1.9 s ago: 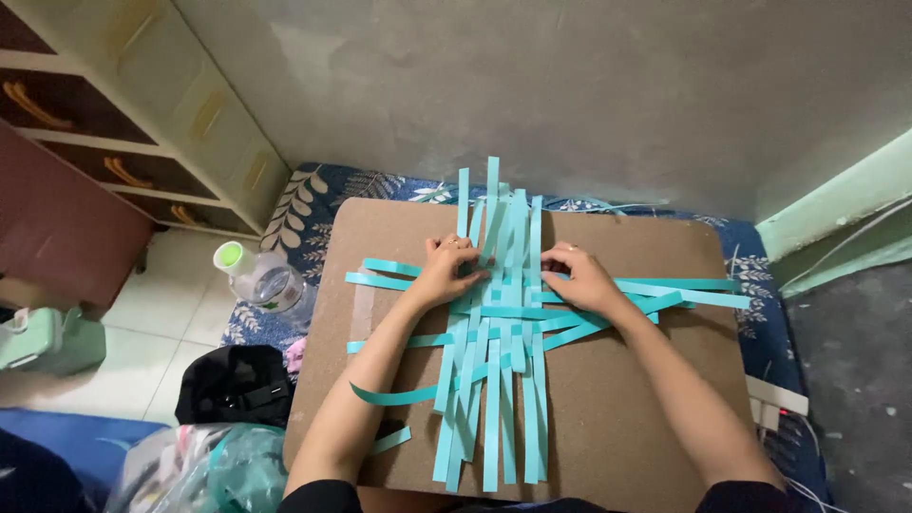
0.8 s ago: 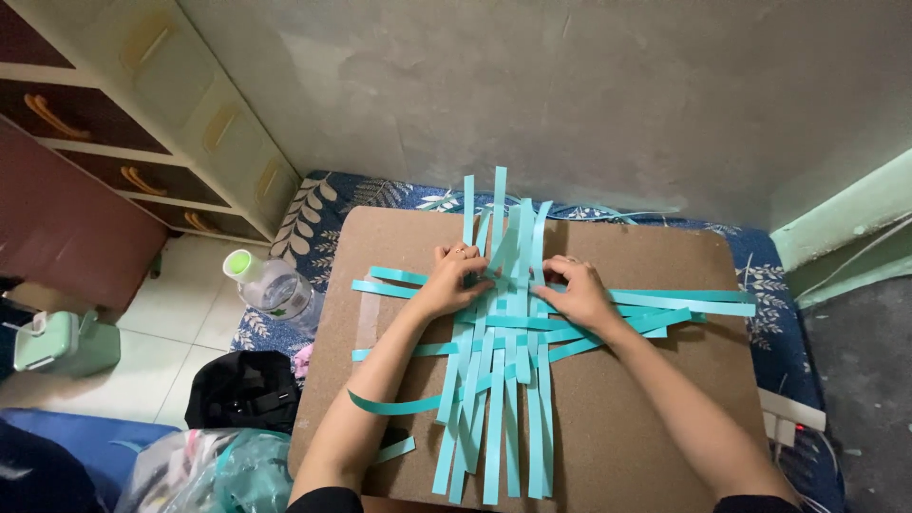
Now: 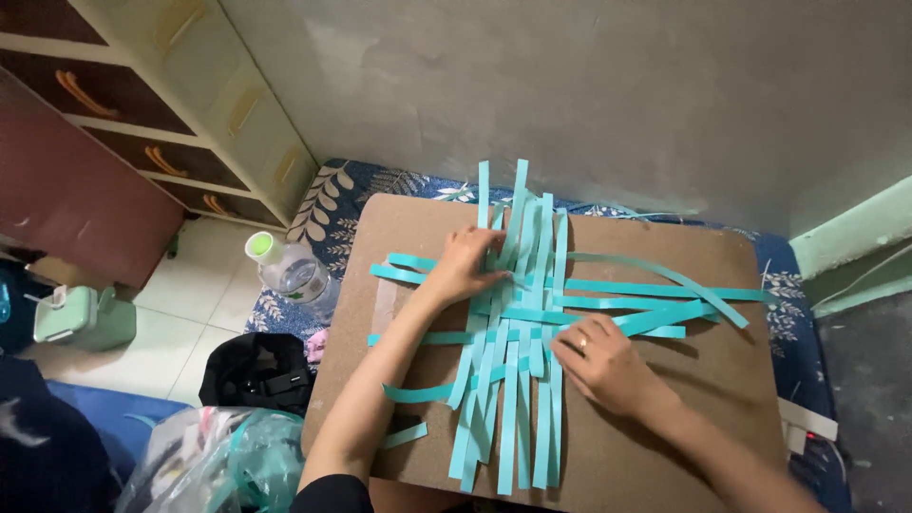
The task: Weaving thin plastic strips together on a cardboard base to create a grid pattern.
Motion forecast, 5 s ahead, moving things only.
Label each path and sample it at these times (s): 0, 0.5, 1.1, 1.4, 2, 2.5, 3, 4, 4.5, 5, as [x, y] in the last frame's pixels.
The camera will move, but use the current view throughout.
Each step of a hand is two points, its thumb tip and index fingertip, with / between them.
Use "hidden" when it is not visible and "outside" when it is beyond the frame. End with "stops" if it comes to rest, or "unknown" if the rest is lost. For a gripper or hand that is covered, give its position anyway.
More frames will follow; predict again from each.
woven teal plastic strip grid: [520, 311] [517, 295] [517, 293] [513, 289] [521, 287] [529, 315] [526, 307] [526, 307] [535, 312] [543, 291]
left hand: [506, 277]/[505, 238] [380, 362]/[386, 330] [425, 322]/[420, 311] [383, 308]/[320, 285] [505, 289]/[482, 249] [501, 410]/[488, 327] [518, 305]/[491, 265] [499, 292]/[473, 245] [256, 458]/[220, 467] outside/[296, 507]
right hand: [559, 355]/[556, 349] [588, 356]/[564, 343] [585, 375]/[560, 356] [586, 376]/[559, 362] [595, 365]/[572, 354] [611, 361]/[592, 354] [560, 386]/[547, 368] [552, 374]/[543, 358] [568, 371]/[567, 356] [572, 368]/[567, 361]

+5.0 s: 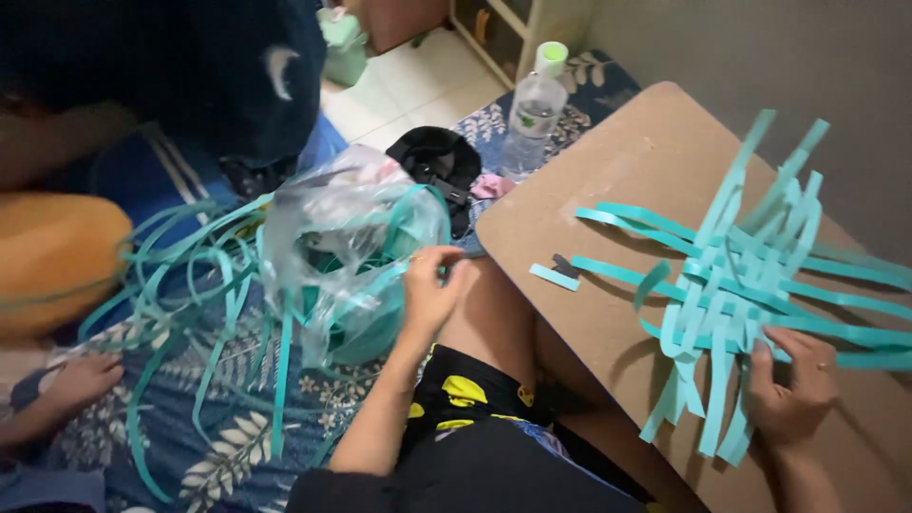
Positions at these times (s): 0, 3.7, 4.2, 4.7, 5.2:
woven teal plastic strip grid: [734, 285] [711, 278] stops
right hand: [768, 340]/[770, 331] outside outside outside outside

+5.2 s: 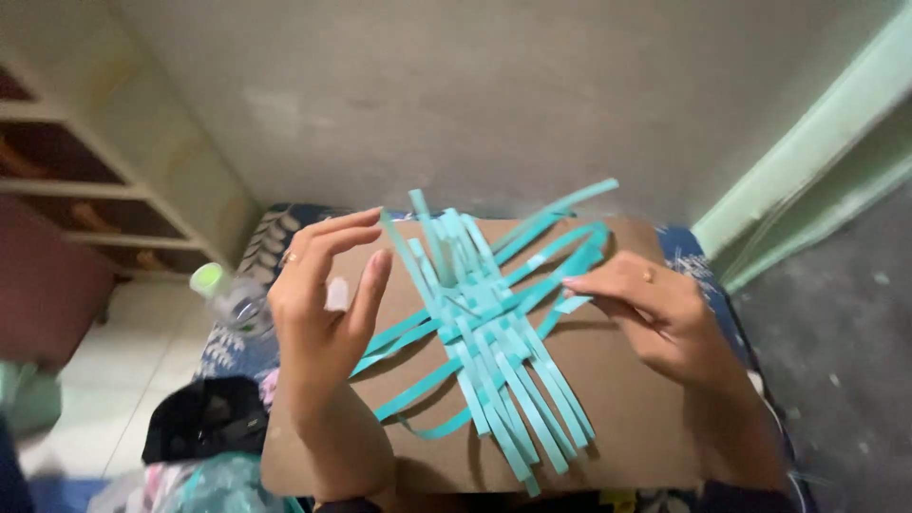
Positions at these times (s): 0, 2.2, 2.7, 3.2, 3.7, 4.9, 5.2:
left hand: [384, 259]/[381, 247] [477, 450]/[482, 376] [444, 423]/[449, 411] [447, 402]/[440, 392] [446, 386]/[423, 336] [440, 367]/[422, 307] [441, 367]/[426, 306]
right hand: [600, 299]/[575, 289] [591, 375]/[578, 358] [549, 333]/[538, 333] [536, 338]/[537, 334] [528, 340]/[492, 275] [526, 332]/[498, 284] [525, 333]/[496, 282]

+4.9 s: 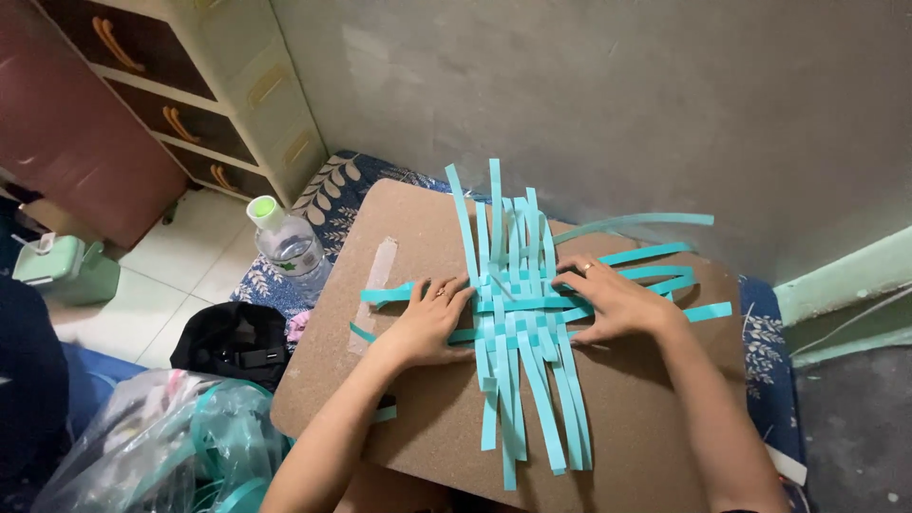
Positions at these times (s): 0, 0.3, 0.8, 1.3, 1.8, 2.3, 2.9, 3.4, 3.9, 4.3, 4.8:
left hand: [475, 357]/[473, 291] [476, 356]/[477, 291] [480, 353]/[485, 295] [479, 350]/[500, 297] [480, 346]/[498, 302] [473, 345]/[496, 302] stops
right hand: [574, 346]/[557, 289] [573, 348]/[556, 286] [580, 344]/[564, 287] [579, 337]/[564, 291] [578, 342]/[560, 293] [572, 342]/[554, 282] [572, 339]/[558, 291] [551, 362]/[543, 319] [545, 323]/[544, 326] [542, 333]/[540, 322] [539, 352]/[553, 332]

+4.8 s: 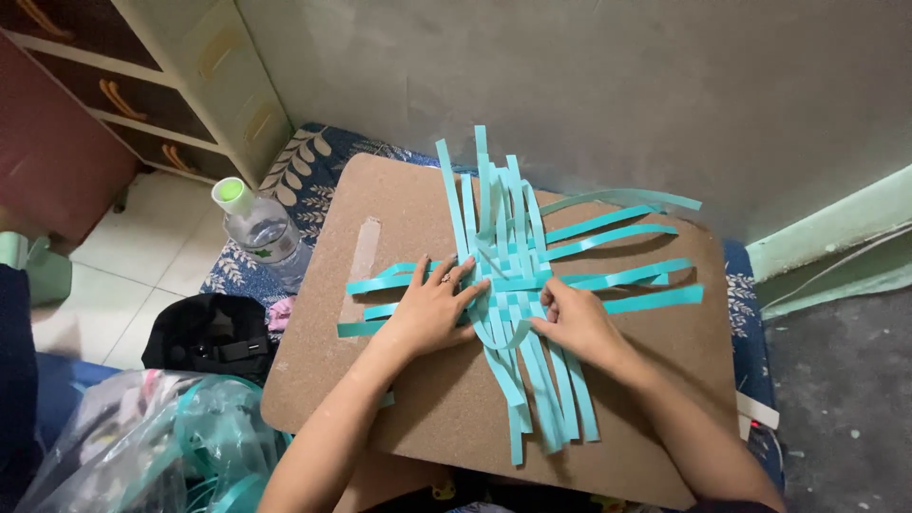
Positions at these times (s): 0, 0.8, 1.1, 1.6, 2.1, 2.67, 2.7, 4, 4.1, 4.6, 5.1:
right hand: [534, 326]/[546, 305] [550, 340]/[555, 316] [552, 344]/[552, 319] [561, 364]/[561, 375] [586, 336]/[582, 334] [584, 317]/[576, 313] [584, 317]/[576, 313] [549, 359]/[550, 362] [545, 363]/[546, 361] [534, 313]/[532, 299] [543, 307]/[540, 283]

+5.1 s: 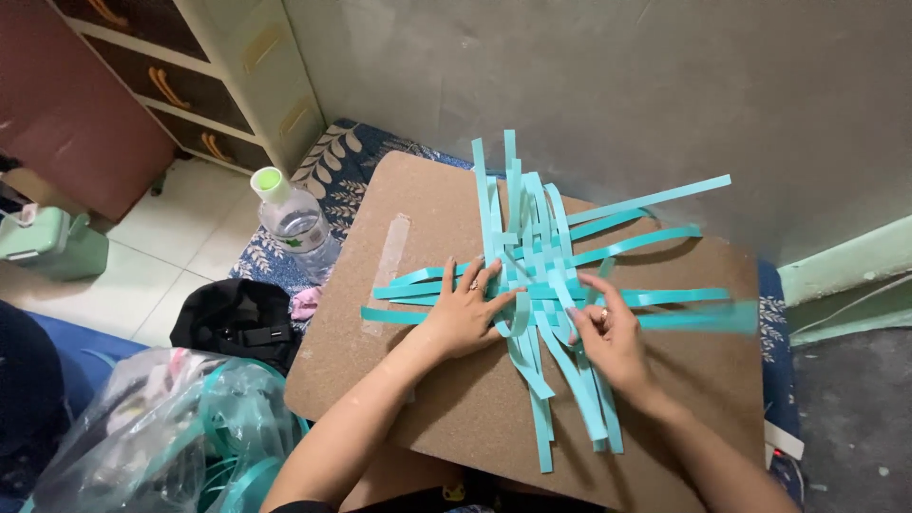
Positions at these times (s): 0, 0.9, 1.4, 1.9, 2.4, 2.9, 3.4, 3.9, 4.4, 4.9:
left hand: [514, 329]/[514, 295] [517, 327]/[519, 293] [518, 329]/[528, 290] [520, 327]/[531, 288] [520, 328]/[528, 287] [518, 327]/[527, 289] [511, 329]/[525, 290] [506, 336]/[519, 300] stops
right hand: [576, 311]/[575, 287] [572, 341]/[561, 343] [584, 321]/[571, 318] [573, 320]/[569, 321] [571, 313]/[570, 315] [564, 304]/[554, 303] [566, 304]/[561, 313] [546, 288]/[547, 275] [556, 271]/[553, 268] [565, 326]/[560, 331]

